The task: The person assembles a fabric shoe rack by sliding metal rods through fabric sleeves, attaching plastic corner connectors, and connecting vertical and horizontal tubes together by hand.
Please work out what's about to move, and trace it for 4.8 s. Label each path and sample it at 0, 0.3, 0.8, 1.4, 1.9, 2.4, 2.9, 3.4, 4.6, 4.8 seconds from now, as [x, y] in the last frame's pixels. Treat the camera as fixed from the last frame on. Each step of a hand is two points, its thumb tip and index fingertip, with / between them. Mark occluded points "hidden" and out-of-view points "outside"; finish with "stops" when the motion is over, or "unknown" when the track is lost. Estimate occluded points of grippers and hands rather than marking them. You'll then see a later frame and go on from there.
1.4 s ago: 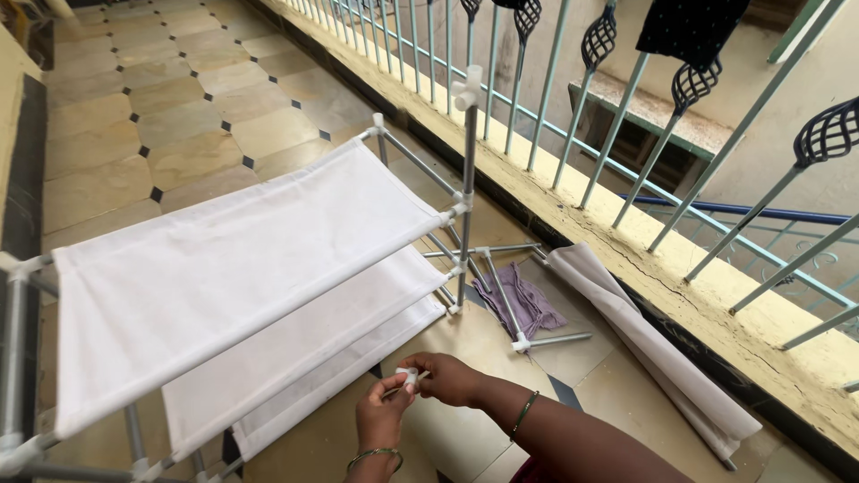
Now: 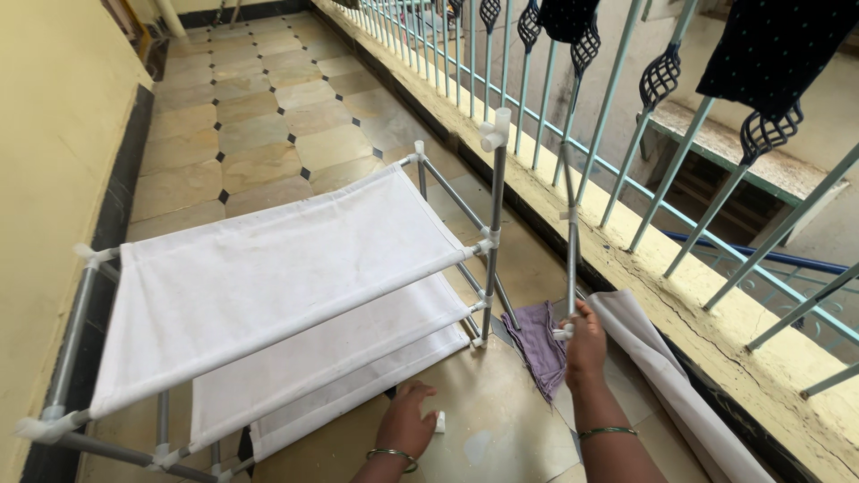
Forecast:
grey metal rod frame with white connectors: [572, 262] [606, 246] [321, 174] outside outside outside outside outside outside outside
left hand: [435, 416]/[432, 395] [349, 410]/[345, 385] [257, 426]/[262, 399] [147, 460]/[128, 443] [112, 453]/[117, 434] [58, 454]/[34, 431] [22, 433]/[18, 402] [29, 424]/[28, 395] [33, 424]/[25, 397] [37, 422]/[29, 396]
right hand: [572, 318]/[572, 304] [680, 300]/[627, 274] [729, 266]/[550, 273] outside outside outside outside outside outside outside

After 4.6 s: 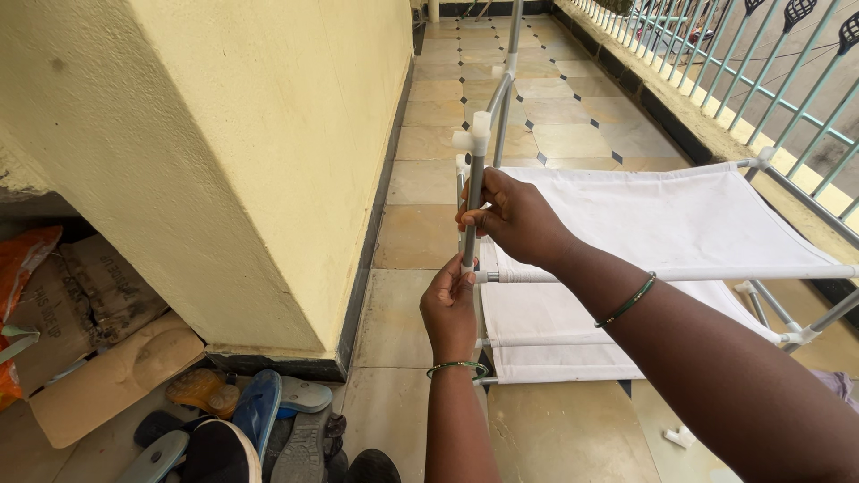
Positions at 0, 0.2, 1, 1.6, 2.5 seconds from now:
grey metal rod frame with white connectors: [494, 105] [488, 104] [473, 100] [497, 102] [482, 109]
right hand: [464, 214]/[467, 201] [462, 220]/[465, 205] [462, 224]/[468, 213] [466, 217]/[470, 208] [463, 229]/[466, 221]

